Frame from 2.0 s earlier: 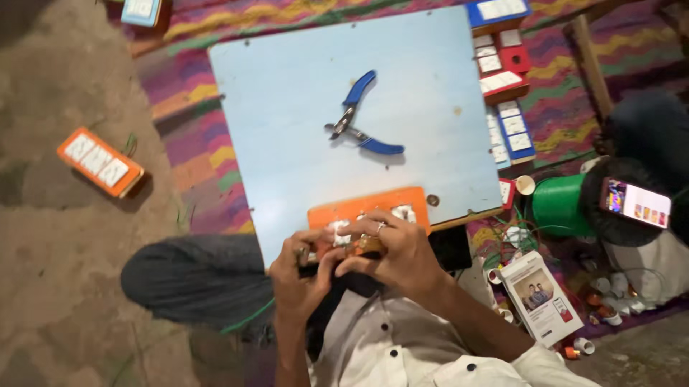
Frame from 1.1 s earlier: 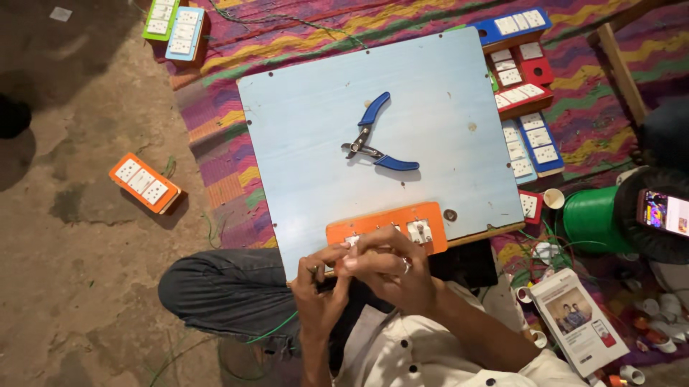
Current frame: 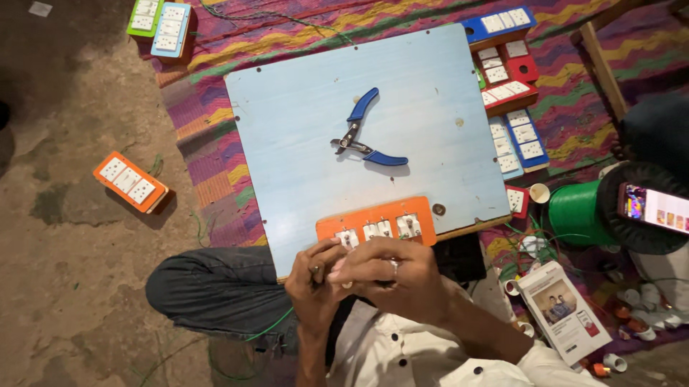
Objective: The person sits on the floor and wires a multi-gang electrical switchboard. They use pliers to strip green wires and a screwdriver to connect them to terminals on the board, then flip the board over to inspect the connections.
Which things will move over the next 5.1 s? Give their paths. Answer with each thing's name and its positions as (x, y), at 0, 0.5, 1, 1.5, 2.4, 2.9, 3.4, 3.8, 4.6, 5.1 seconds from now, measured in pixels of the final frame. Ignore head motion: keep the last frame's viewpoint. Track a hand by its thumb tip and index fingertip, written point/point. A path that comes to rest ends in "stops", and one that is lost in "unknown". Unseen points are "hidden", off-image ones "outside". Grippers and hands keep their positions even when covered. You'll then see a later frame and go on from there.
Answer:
amber-handled screwdriver: (347, 279) (541, 171) (543, 186) (546, 198) (429, 235) (433, 228) (425, 232) (425, 231) (435, 233) (433, 233)
long green wire: (273, 325) (274, 331) (272, 310) (267, 308) (311, 299) (307, 309) (306, 312) (305, 309) (313, 290) (314, 292)
left hand: (351, 264)/(332, 253) (347, 264)/(340, 260) (339, 248)/(330, 250) (357, 250)/(333, 256) (405, 231)/(394, 228) (391, 257)/(389, 238) (391, 259)/(391, 240) (394, 241)/(386, 235) (409, 234)/(409, 222) (414, 237)/(410, 217)
right hand: (344, 284)/(342, 273) (521, 146)/(517, 126) (575, 127)/(598, 111) (612, 195)/(610, 164) (424, 256)/(423, 250) (434, 254)/(437, 243) (444, 247)/(440, 243) (445, 239)/(443, 238) (436, 247)/(439, 231) (442, 250)/(445, 231)

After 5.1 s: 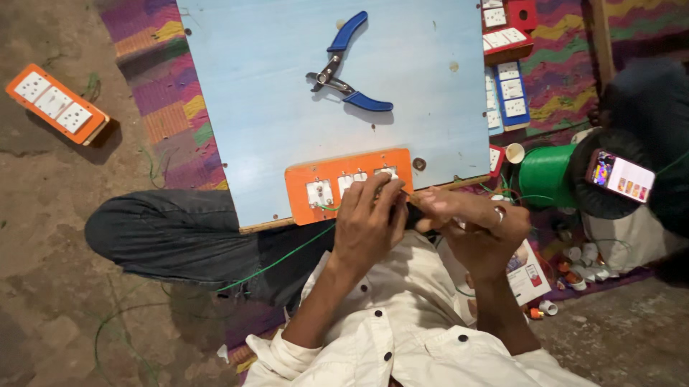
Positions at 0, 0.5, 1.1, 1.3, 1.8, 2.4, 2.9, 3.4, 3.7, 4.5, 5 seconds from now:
blue-handled wire stripper pliers: (337, 76) (337, 76) (405, 76) (444, 159) (344, 240) (351, 252) (387, 237) (418, 221) (428, 218) (349, 103) (323, 108)
amber-handled screwdriver: (423, 201) (377, 97) (319, 156) (319, 156) (319, 156) (319, 156) (319, 156) (319, 156) (319, 156) (319, 156) (384, 144)
long green wire: (291, 254) (292, 252) (259, 283) (289, 225) (213, 276) (237, 289) (250, 283) (281, 267) (280, 265) (250, 270) (237, 277)
short green wire piece: hidden hidden hidden hidden hidden hidden (360, 212) (392, 199) (404, 194) (375, 203) (375, 203)
left hand: (400, 201)/(399, 181) (404, 186)/(397, 172) (339, 249)/(324, 235) (294, 235)/(284, 223) (319, 216)/(306, 214) (327, 236)/(319, 223) (354, 240)/(322, 260) (394, 202)/(377, 193) (393, 204)/(380, 191) (345, 210)/(313, 217) (339, 208)/(295, 221)
right hand: (431, 219)/(439, 202) (381, 100)/(417, 78) (402, 102)/(420, 55) (456, 185)/(429, 183) (340, 253)/(330, 233) (349, 267)/(350, 237) (378, 267)/(376, 245) (405, 222)/(423, 183) (425, 220)/(430, 196) (366, 141)/(380, 105) (393, 139)/(418, 109)

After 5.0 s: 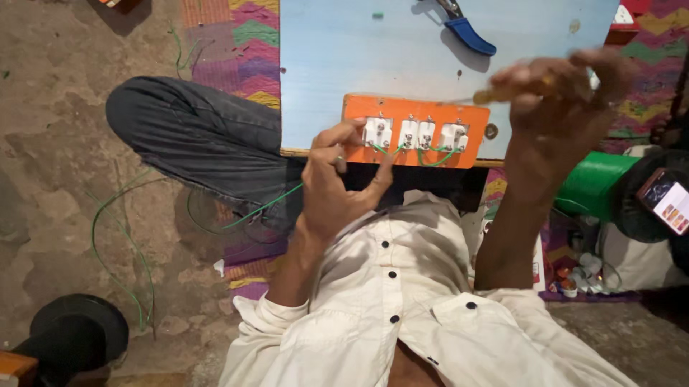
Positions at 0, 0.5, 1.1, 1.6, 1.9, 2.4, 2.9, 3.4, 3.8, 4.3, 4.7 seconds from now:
amber-handled screwdriver: (493, 96) (440, 134) (514, 133) (433, 186) (436, 194) (433, 183) (433, 181) (428, 179) (434, 168) (435, 154) (417, 156)
long green wire: (271, 202) (280, 204) (282, 208) (268, 209) (269, 210) (271, 211) (273, 221) (274, 208) (267, 194) (268, 205) (268, 203)
short green wire piece: (436, 162) (436, 162) (436, 162) (415, 153) (415, 154) (392, 148) (391, 148) (393, 146) (407, 158) hidden hidden
left hand: (396, 157)/(348, 159) (393, 151)/(377, 138) (395, 143)/(369, 138) (345, 155)/(340, 158) (343, 164)/(345, 146) (361, 173)/(367, 152) (365, 170)/(377, 147) (366, 167)/(388, 131) (366, 158)/(390, 137) (389, 162)/(388, 139) (387, 166)/(388, 136)
right hand: (500, 92)/(556, 62) (458, 132)/(471, 113) (632, 124)/(609, 123) (401, 162)/(410, 153) (402, 165)/(411, 156) (400, 157)/(408, 144) (403, 153)/(410, 144) (402, 152)/(408, 144) (402, 189)/(419, 144) (445, 149)/(462, 135) (437, 155)/(441, 157)

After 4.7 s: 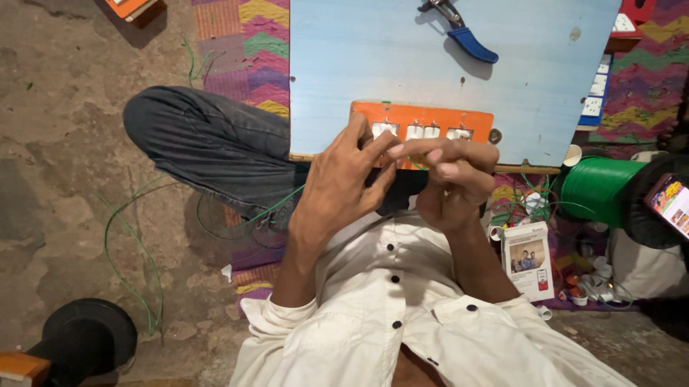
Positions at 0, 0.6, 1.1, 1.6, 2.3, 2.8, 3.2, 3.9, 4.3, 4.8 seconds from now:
amber-handled screwdriver: (422, 159) (417, 166) (417, 167) (418, 166) (435, 160) (412, 167) (405, 160) (407, 186) (507, 170) (421, 216)
long green wire: (278, 204) (282, 205) (281, 207) (281, 208) (282, 203) (284, 205) (285, 211) (272, 222) (333, 175) (380, 181)
left hand: (392, 170)/(394, 141) (392, 167)/(392, 146) (389, 166)/(388, 147) (386, 169)/(385, 142) (395, 164)/(389, 144) (389, 170)/(382, 151) (399, 177)/(384, 154) (395, 164)/(402, 161) (352, 190)/(340, 157) (366, 228)/(364, 212)
right hand: (441, 159)/(444, 160) (410, 191)/(413, 182) (404, 182)/(406, 176) (390, 181)/(389, 164) (452, 161)/(450, 162) (411, 188)/(397, 177) (401, 188)/(388, 168) (395, 190)/(412, 168) (492, 160)/(469, 154) (411, 215)/(398, 208)

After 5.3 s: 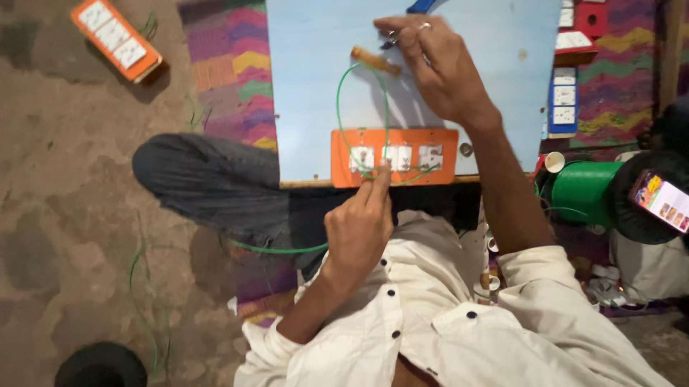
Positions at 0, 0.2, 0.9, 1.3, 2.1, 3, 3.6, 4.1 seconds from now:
blue-handled wire stripper pliers: (401, 32) (443, 37) (433, 209) (442, 230) (446, 194) (436, 197) (441, 193) (441, 197)
amber-handled screwdriver: (379, 61) (367, 123) stops
long green wire: (293, 250) (290, 250) (293, 247) (159, 233) stops
looped green wire piece: hidden hidden hidden (332, 99) (314, 174) stops
left hand: (385, 193)/(384, 162) (387, 190)/(384, 160) (407, 201)/(409, 177) (385, 137)/(399, 122) (411, 189)/(413, 165) (412, 180)/(403, 171) (413, 176)/(410, 163) (407, 180)/(402, 171)
right hand: (398, 48)/(385, 26) (434, 57)/(445, 12) (418, 218)/(416, 192) (424, 242)/(431, 231) (428, 192)/(443, 173) (418, 212)/(428, 170) (419, 198)/(442, 158) (418, 211)/(433, 160)

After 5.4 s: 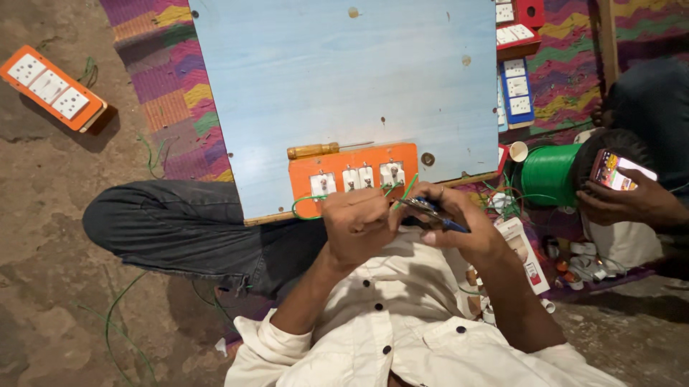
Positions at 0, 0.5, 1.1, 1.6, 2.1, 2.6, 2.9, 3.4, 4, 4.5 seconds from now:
blue-handled wire stripper pliers: (433, 213) (424, 211) (375, 87) (355, 98) stops
looped green wire piece: (295, 209) (295, 209) (287, 212) (300, 231) (297, 231) (295, 230) (298, 229) (300, 226) (297, 233) (297, 218)
left hand: (402, 202)/(370, 223) (396, 197)/(358, 223) (347, 184)/(357, 175) (401, 210)/(404, 199) (396, 206)/(401, 196) (390, 209)/(385, 207) (415, 223)/(405, 205) (405, 223)/(387, 232) (384, 223)/(383, 228) (375, 232)/(390, 215)
right hand: (428, 243)/(409, 209) (422, 239)/(399, 199) (376, 123)/(378, 77) (421, 154)/(434, 158) (398, 180)/(411, 188) (392, 194)/(388, 191) (411, 194)/(418, 187) (414, 199)/(429, 189) (417, 227)/(417, 214) (430, 216)/(437, 207)

